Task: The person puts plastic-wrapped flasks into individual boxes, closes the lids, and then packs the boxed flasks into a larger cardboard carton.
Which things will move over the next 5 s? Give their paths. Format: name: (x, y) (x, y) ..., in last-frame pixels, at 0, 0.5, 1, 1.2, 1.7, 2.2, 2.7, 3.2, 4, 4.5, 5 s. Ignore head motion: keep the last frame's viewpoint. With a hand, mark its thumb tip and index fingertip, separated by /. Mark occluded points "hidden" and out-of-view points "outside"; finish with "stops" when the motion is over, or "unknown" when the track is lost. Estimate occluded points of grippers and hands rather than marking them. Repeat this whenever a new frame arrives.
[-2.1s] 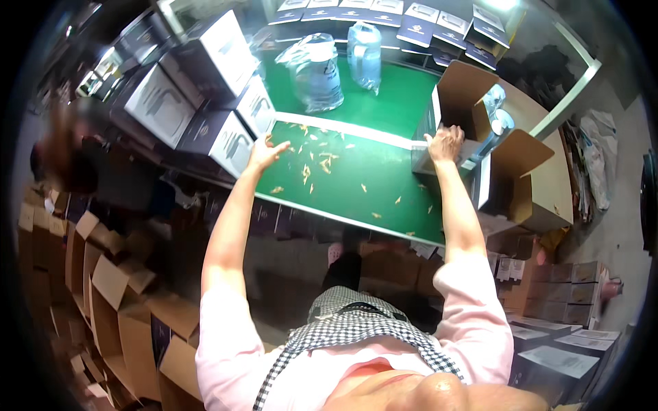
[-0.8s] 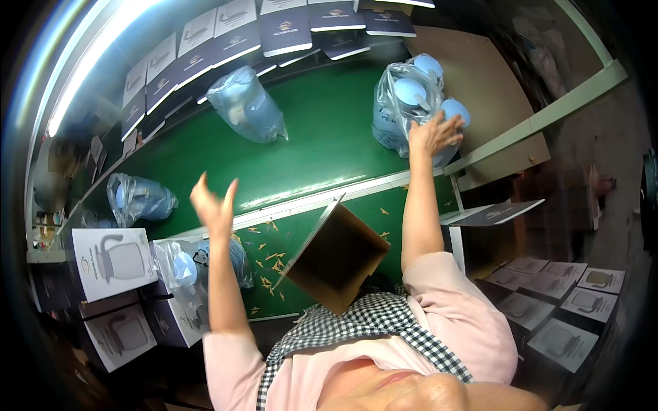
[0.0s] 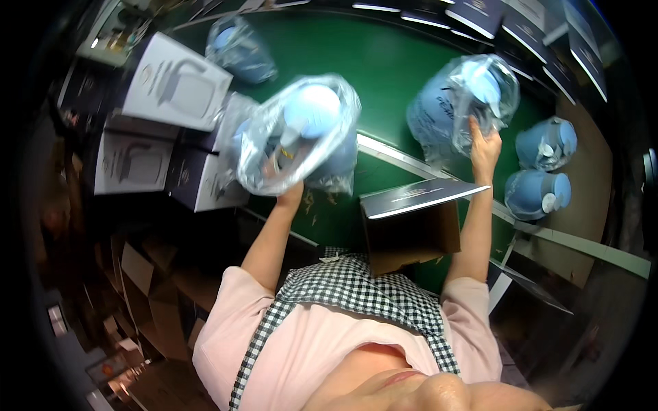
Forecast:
plastic-wrapped blue flask: (303, 136) (266, 189) (277, 205) (246, 206) stops
plastic-wrapped blue flask: (463, 105) (325, 147) (351, 162) (352, 170) (315, 171) (300, 183) (314, 184) stops
plastic-wrapped blue flask: (545, 144) (545, 144) (545, 144) (545, 144) (503, 143) (339, 126) (344, 114) stops
plastic-wrapped blue flask: (537, 194) (537, 194) (537, 194) (537, 194) (537, 194) (537, 194) (537, 194) (533, 216) (516, 169) (532, 183) (495, 343)
plastic-wrapped blue flask: (241, 50) (241, 50) (241, 50) (241, 50) (241, 50) (241, 50) (265, 54) (256, 61) (173, 224) (294, 221) (297, 216)
left hand: (297, 152)/(287, 145) (261, 214)/(251, 211) (287, 213)/(258, 206) (325, 205)/(310, 181) (348, 174)/(353, 160) (341, 193)/(337, 188) (286, 49)/(283, 55) (254, 51)/(252, 56) (168, 238)/(149, 220) (293, 238)/(290, 233) (283, 256)/(274, 230)
right hand: (471, 120)/(475, 119) (347, 157)/(348, 139) (384, 150)/(383, 138) (520, 109)/(544, 115) (520, 125)/(532, 138) (355, 126)/(365, 115) (426, 89)/(421, 80) (532, 219)/(537, 239) (540, 194)/(538, 201) (562, 231)/(549, 222) (492, 394)/(493, 389)

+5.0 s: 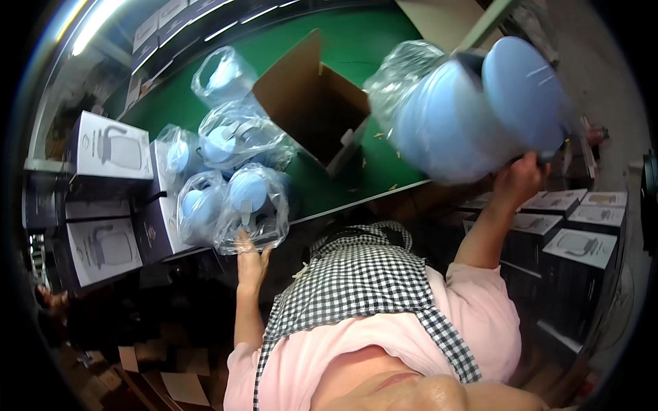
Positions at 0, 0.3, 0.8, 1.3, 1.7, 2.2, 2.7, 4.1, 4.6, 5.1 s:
navy and white flask box: (470, 106) (470, 106) (470, 106) (470, 106) (465, 146) (449, 141) (443, 128) (443, 113) (466, 108) (460, 107)
plastic-wrapped blue flask: (473, 113) (395, 171) (379, 173) (411, 175) (458, 125) (476, 103) (466, 94) (466, 93) (457, 102) (473, 104)
plastic-wrapped blue flask: (254, 203) (280, 196) stops
left hand: (268, 243)/(244, 226) (324, 257)/(312, 239) (384, 182)/(392, 164) (365, 173)/(354, 141) (364, 111)/(369, 61) (498, 84)/(508, 83) (483, 68)/(496, 64) (475, 85)/(489, 84) (478, 129)/(480, 126) (451, 116)/(448, 94)
right hand: (523, 138)/(522, 139) (445, 182)/(446, 178) (395, 175)/(396, 165) (393, 209)/(387, 187) (491, 121)/(498, 112) (480, 129)/(499, 109) (477, 131)/(492, 107) (466, 130)/(483, 117) (487, 136)/(511, 128) (482, 119)/(496, 97)

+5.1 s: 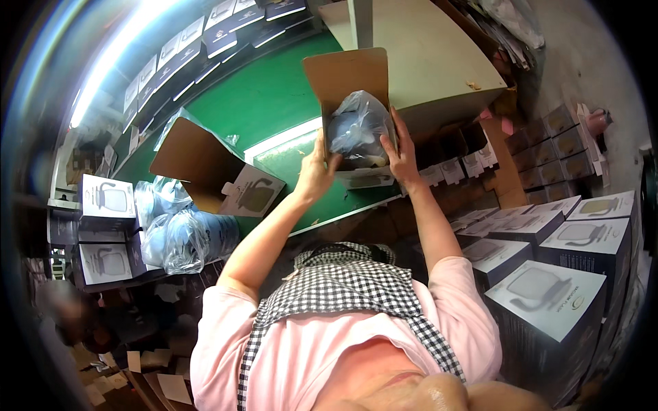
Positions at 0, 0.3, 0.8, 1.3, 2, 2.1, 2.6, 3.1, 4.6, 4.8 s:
navy and white flask box: (221, 177) (221, 177) (221, 177) (221, 177) (221, 177) (221, 177) (221, 177) (221, 177) (216, 171) (245, 151)
navy and white flask box: (360, 134) (306, 144) (309, 142) (303, 154) (308, 152) (310, 150) (311, 156) (310, 153) (336, 87) (336, 87)
plastic-wrapped blue flask: (360, 129) (303, 140) (311, 132) hidden hidden hidden hidden hidden hidden hidden
left hand: (331, 151)/(322, 129) (286, 161)/(280, 143) (332, 168)/(303, 160) (276, 174)/(270, 148) (289, 179)/(280, 163) (290, 179)/(281, 163) (294, 190)/(287, 173) (308, 181)/(311, 171) (209, 201)/(195, 197) (239, 195)/(232, 182)
right hand: (375, 143)/(396, 110) (312, 159)/(323, 121) (312, 112)/(335, 78) (325, 181)/(312, 149) (325, 184)/(314, 145) (327, 183)/(315, 143) (327, 187)/(315, 147) (316, 196)/(313, 192) (238, 163)/(232, 128) (277, 157)/(256, 144)

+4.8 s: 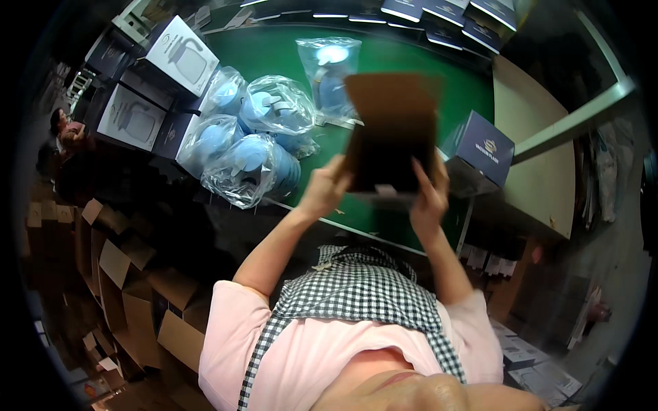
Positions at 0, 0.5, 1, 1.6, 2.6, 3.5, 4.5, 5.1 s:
navy and white flask box: (391, 144) (452, 200) (429, 232) (445, 201) (443, 198) (435, 200) (457, 203) (457, 203)
plastic-wrapped blue flask: (331, 78) (343, 82) (469, 144) (452, 192) (452, 192) hidden hidden hidden
plastic-wrapped blue flask: (252, 170) (252, 170) (252, 170) (252, 170) (252, 170) (252, 170) (252, 170) (297, 170)
left hand: (354, 177)/(354, 159) (342, 76)/(327, 85) (411, 115)/(410, 88) (420, 200)/(434, 174) (447, 214)/(448, 182) (399, 208)/(412, 197) (297, 219)/(278, 204) (286, 184)/(287, 174)
right hand: (422, 181)/(419, 158) (462, 233)/(480, 220) (454, 229)/(482, 219) (451, 233)/(485, 214) (494, 197)/(504, 190) (424, 235)/(445, 207) (447, 230)/(458, 222) (435, 249)/(443, 244)

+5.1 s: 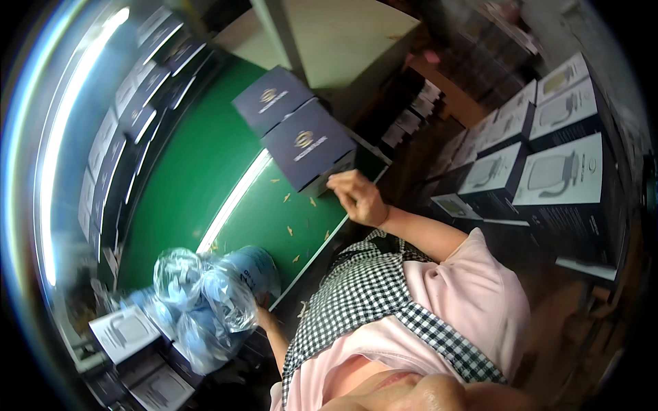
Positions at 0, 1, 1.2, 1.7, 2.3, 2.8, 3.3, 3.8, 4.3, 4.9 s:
plastic-wrapped blue flask: (239, 286) hidden hidden (224, 278) (207, 304) (197, 367) (145, 303) (185, 279) (190, 303) (187, 289)
navy and white flask box: hidden (361, 148) (364, 154) (404, 135) (376, 250) (184, 275) (213, 307) (188, 293) (184, 301) (197, 289)
navy and white flask box: hidden (383, 118) (385, 116) (447, 110) (500, 234) (212, 273) (178, 281) (159, 274) stops
left hand: (252, 296)/(246, 290) (288, 311)/(274, 312) (289, 318)/(277, 325) (244, 294)/(230, 295) (202, 316)/(197, 311) (192, 399)/(184, 395) (128, 320)/(130, 319) (189, 293)/(169, 288) (195, 322)/(183, 316) (212, 288)/(197, 289)
right hand: (340, 194)/(334, 187) (375, 139)/(372, 137) (382, 141)/(378, 138) (434, 135)/(433, 128) (462, 267)/(472, 260) (208, 258)/(198, 252) (204, 272)/(195, 268) (202, 268)/(191, 273) (223, 311)/(176, 304) (140, 293)/(132, 273)

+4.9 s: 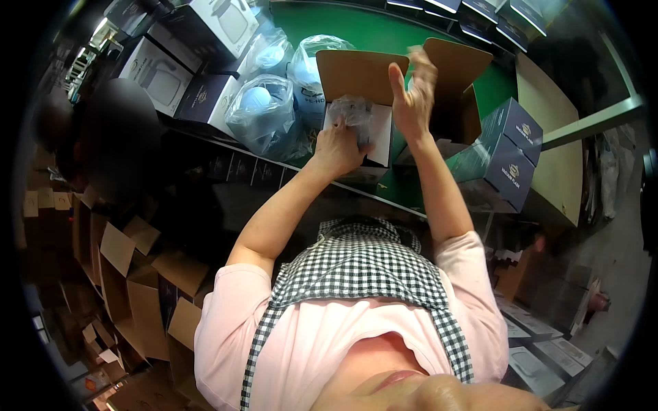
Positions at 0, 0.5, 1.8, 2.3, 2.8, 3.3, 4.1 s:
plastic-wrapped blue flask: (314, 74) (314, 74) (314, 74) (314, 74) (314, 74) (314, 74) (336, 67)
navy and white flask box: (356, 128) (356, 136) (358, 138) (360, 135) (361, 136) (359, 137) (375, 146)
left hand: (371, 147)/(351, 128) (338, 157)/(337, 133) (337, 168)/(335, 149) (348, 157)/(349, 147) (348, 135)/(332, 113) (340, 134)/(338, 130) (343, 74)/(349, 62)
right hand: (388, 71)/(407, 60) (370, 170)/(369, 136) (368, 175)/(368, 137) (363, 172)/(356, 164) (359, 170)/(354, 158) (373, 150)/(405, 134) (483, 112)/(487, 103)

